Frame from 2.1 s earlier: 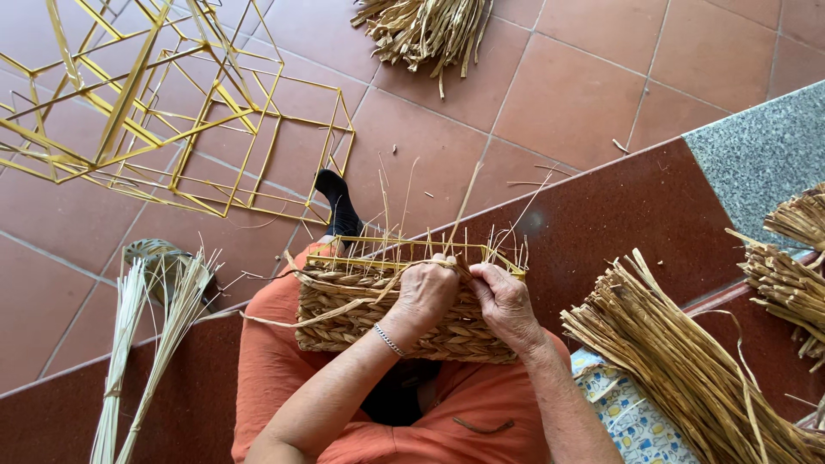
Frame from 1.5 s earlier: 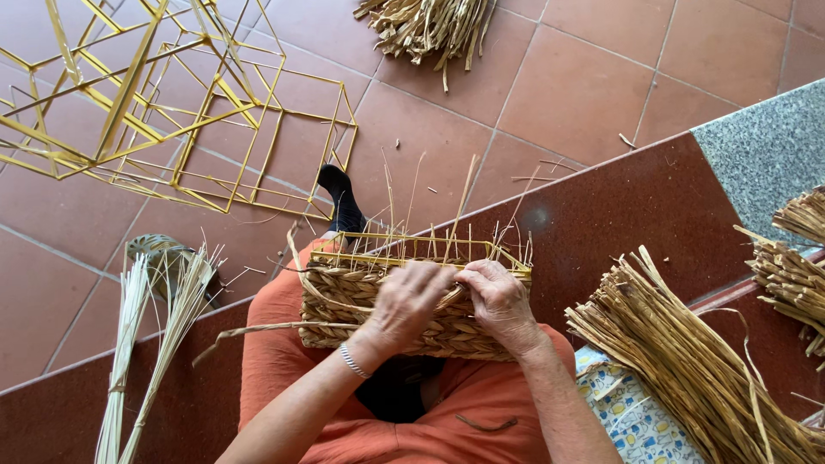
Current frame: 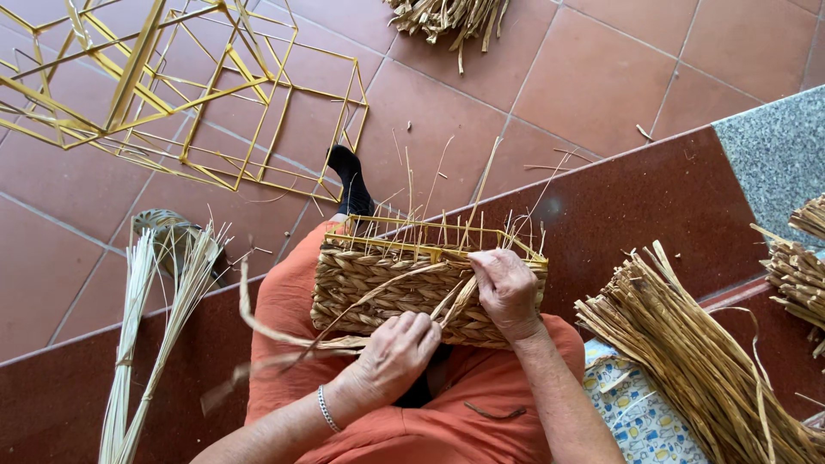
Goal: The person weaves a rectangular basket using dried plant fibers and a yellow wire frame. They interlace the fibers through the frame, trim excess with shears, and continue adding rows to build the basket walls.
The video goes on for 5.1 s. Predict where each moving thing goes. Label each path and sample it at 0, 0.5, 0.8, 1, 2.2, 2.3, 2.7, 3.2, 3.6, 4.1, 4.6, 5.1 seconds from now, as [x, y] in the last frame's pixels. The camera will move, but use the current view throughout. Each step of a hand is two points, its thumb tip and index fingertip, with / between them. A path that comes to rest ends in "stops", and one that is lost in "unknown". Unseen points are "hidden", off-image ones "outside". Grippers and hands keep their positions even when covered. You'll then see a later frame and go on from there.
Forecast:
bunch of dried fiber weaving strands: [387, 322] [357, 283] [391, 244] [398, 200] [376, 290] [369, 288] [334, 271] [338, 274] [321, 226] [437, 260] [447, 250] [444, 260]
left hand: [425, 343]/[434, 323] [414, 261]/[421, 236] [438, 266]/[450, 245] [465, 245]/[461, 217] [389, 285]/[391, 282] [372, 281]/[362, 283] [403, 316]/[392, 277] [386, 287]/[389, 272] [336, 245]/[342, 231] [438, 289]/[451, 276] [437, 277]/[447, 264] [436, 281]/[443, 269]
right hand: [473, 261]/[475, 255] [468, 281]/[466, 261] [478, 266]/[474, 255] [477, 265]/[473, 254] [461, 255]/[468, 257] [462, 254]/[469, 257] [460, 250]/[467, 240] [459, 286]/[457, 262] [457, 267]/[457, 262] [454, 275]/[455, 267] [456, 282]/[452, 270] [459, 281]/[449, 251]

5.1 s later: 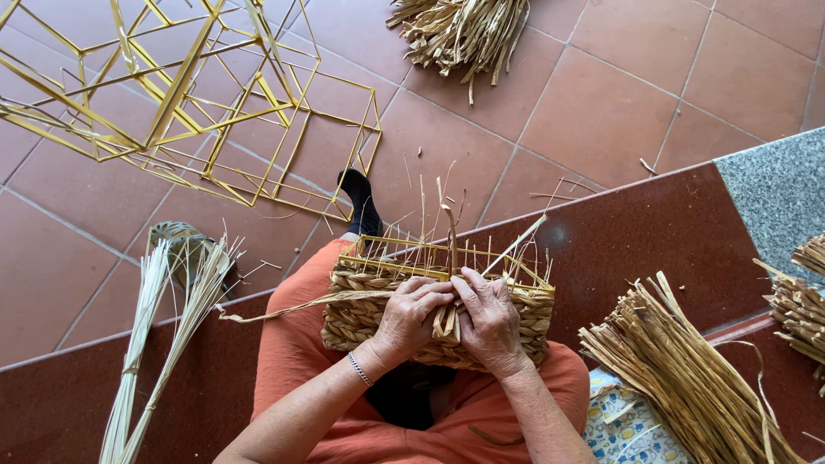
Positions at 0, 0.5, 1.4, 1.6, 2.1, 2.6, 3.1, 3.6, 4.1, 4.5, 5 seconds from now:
bunch of dried fiber weaving strands: [451, 286] [441, 303] [451, 309] [455, 292] [387, 290] [386, 303] [369, 298] [397, 281] [402, 270] [448, 273] [491, 239]
left hand: [443, 306]/[450, 295] [388, 208]/[397, 202] [447, 291]/[460, 294] [436, 276]/[433, 272] [375, 251]/[385, 237] [421, 274]/[414, 272] [404, 273]/[399, 276] [406, 277]/[398, 270] [408, 277]/[410, 262] [445, 258]/[434, 258] [497, 182]/[491, 157]
right hand: [465, 307]/[456, 277] [447, 303]/[454, 281] [440, 306]/[463, 280] [463, 300]/[468, 289] [494, 304]/[498, 280] [526, 300]/[535, 274] [525, 296]/[533, 280] [523, 290]/[532, 273] [466, 279]/[465, 268] [449, 277]/[442, 255] [498, 247]/[487, 251]

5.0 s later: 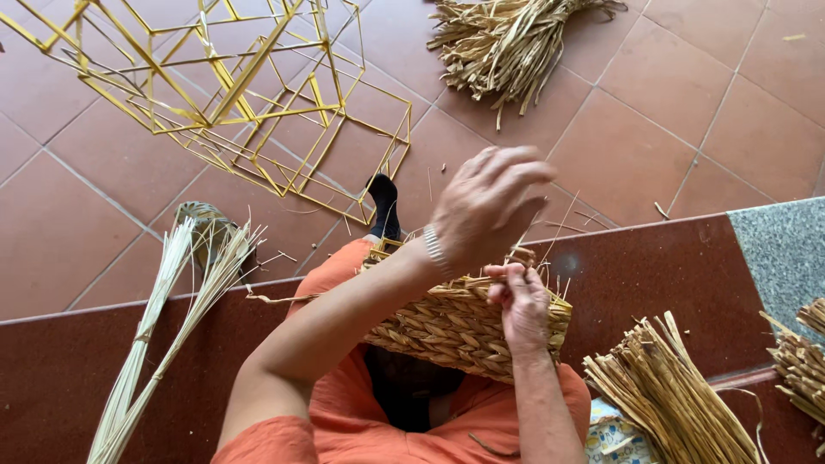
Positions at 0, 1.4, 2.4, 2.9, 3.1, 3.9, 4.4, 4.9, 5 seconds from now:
bunch of dried fiber weaving strands: [509, 262] [405, 335] [385, 319] [391, 320] stops
long dried fiber strand: hidden hidden hidden hidden [608, 401] [551, 423] [549, 417] stops
curved dried fiber strand: hidden hidden hidden hidden [629, 416] [576, 441] outside outside [600, 461]
left hand: [534, 206]/[533, 182] [421, 324]/[426, 322] [372, 380]/[367, 368] [384, 385]/[378, 374] [417, 379]/[420, 364] [521, 377]/[534, 369] [525, 388]/[533, 368] [526, 382]/[532, 377] [520, 376]/[524, 372]
right hand: [517, 269]/[505, 272] [463, 289]/[466, 283] [622, 421]/[621, 418] [627, 411]/[625, 413] [609, 412]/[610, 411] [611, 437]/[617, 435] [546, 410]/[546, 403] [540, 411]/[542, 401] [539, 427]/[543, 408]

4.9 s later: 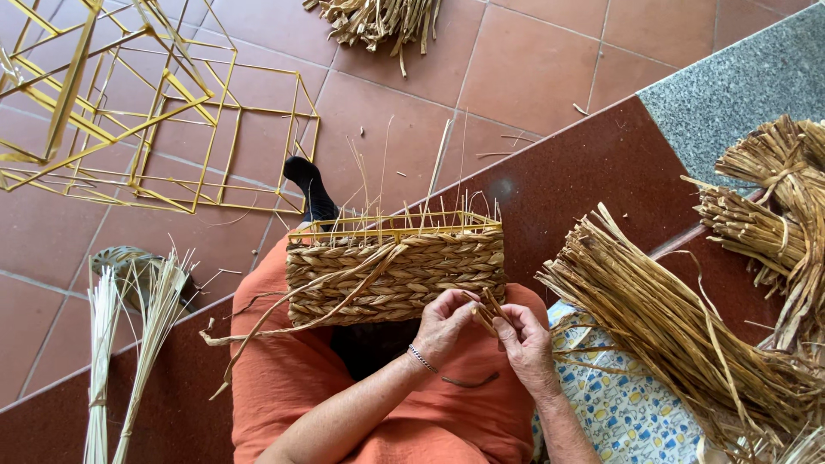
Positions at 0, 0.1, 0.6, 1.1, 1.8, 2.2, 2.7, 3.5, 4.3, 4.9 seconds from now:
rectangular woven basket with yellow wire frame: [394, 271] [394, 271] [394, 271] [391, 257] [388, 249] [386, 250] [391, 253] [379, 248] [394, 252] [388, 250]
bunch of dried fiber weaving strands: [322, 287] [322, 287] [322, 287] [351, 275] [317, 282] [304, 271] [317, 213] [321, 258] [330, 236] [340, 243]
long dried fiber strand: [505, 322] [498, 323] [213, 290] [194, 300] [304, 274] [285, 272] [311, 210] [290, 248] [310, 235] [304, 231]
curved dried fiber strand: [548, 352] [542, 343] [580, 361] [542, 313] stops
left hand: [476, 301]/[481, 295] [468, 297]/[471, 293] [107, 273]/[122, 260] [334, 248]/[321, 239] [371, 278]/[364, 270] [338, 252]/[336, 247] [381, 231]/[380, 224] [362, 260]/[355, 226] [390, 236]/[383, 228] [384, 248]/[379, 244]
right hand: [497, 322]/[497, 312] [497, 335]/[498, 319] [582, 365]/[600, 348] [421, 244]/[421, 237] [396, 228]/[392, 223] [397, 239]/[387, 231] [404, 232]/[398, 227] [389, 236]/[381, 231] [406, 225]/[403, 220] [401, 223]/[399, 220]

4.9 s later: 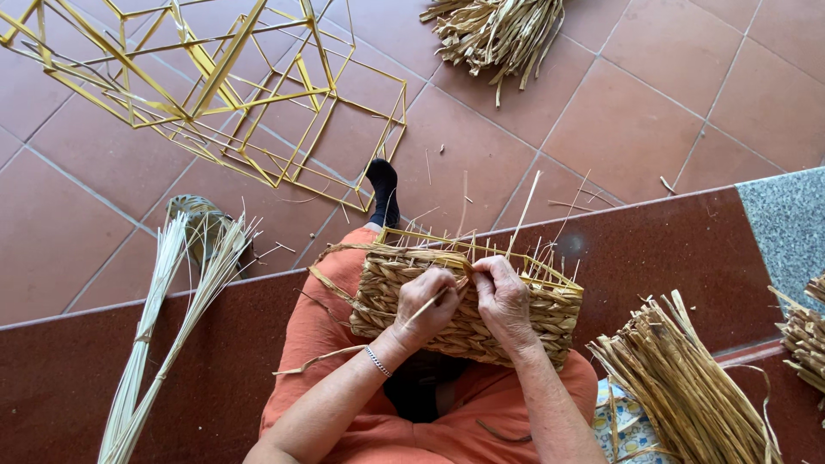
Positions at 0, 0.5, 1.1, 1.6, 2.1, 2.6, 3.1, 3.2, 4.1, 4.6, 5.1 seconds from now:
bunch of dried fiber weaving strands: [406, 268] [397, 301] [387, 288] [380, 273] [399, 261] [390, 260] [389, 271] [409, 291] [382, 274] [328, 261] [367, 264]
long dried fiber strand: [380, 251] [365, 257] [361, 270] [367, 266] [381, 266] [378, 264] [370, 271] [337, 267] [356, 275] [232, 274] [354, 268]
left hand: [454, 291]/[451, 287] [397, 270]/[406, 263] [427, 317]/[413, 294] [412, 278]/[417, 260] [443, 272]/[445, 271] [429, 254]/[434, 254] [425, 294]/[440, 263] [413, 279]/[416, 240] [399, 323]/[398, 295] [388, 293]/[399, 278] [449, 243]/[442, 236]
right hand: [476, 271]/[476, 268] [457, 278]/[459, 275] [458, 267]/[470, 261] [450, 282]/[448, 267] [467, 269]/[462, 258] [462, 263]/[465, 259] [452, 275]/[446, 267] [449, 280]/[446, 271] [444, 262]/[440, 258] [445, 271]/[444, 261] [455, 270]/[453, 261]

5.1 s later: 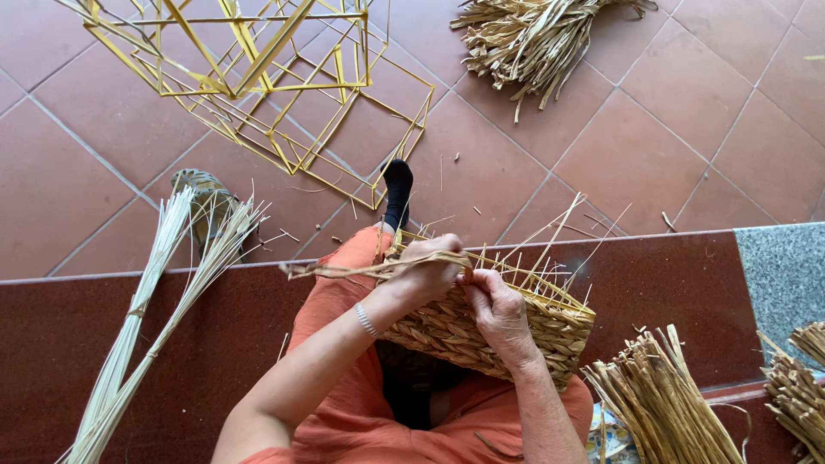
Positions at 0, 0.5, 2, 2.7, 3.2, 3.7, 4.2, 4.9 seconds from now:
bunch of dried fiber weaving strands: [380, 268] [378, 287] [370, 264] [405, 271] [411, 260] [402, 263] [374, 264] [371, 251]
long dried fiber strand: [367, 271] [365, 294] [350, 259] [359, 253] [372, 246] [376, 259] [361, 262] [345, 251]
left hand: [464, 257]/[458, 250] [448, 277]/[445, 274] [381, 284]/[392, 268] [427, 293]/[434, 273] [430, 284]/[430, 276] [405, 269]/[405, 234] [357, 267]/[351, 262] [369, 268]/[378, 234]
right hand: [469, 285]/[467, 276] [469, 277]/[468, 270] [452, 275]/[444, 264] [455, 271]/[455, 264] [452, 269]/[449, 265] [438, 277]/[439, 269] [437, 261]/[446, 259] [434, 259]/[430, 253]

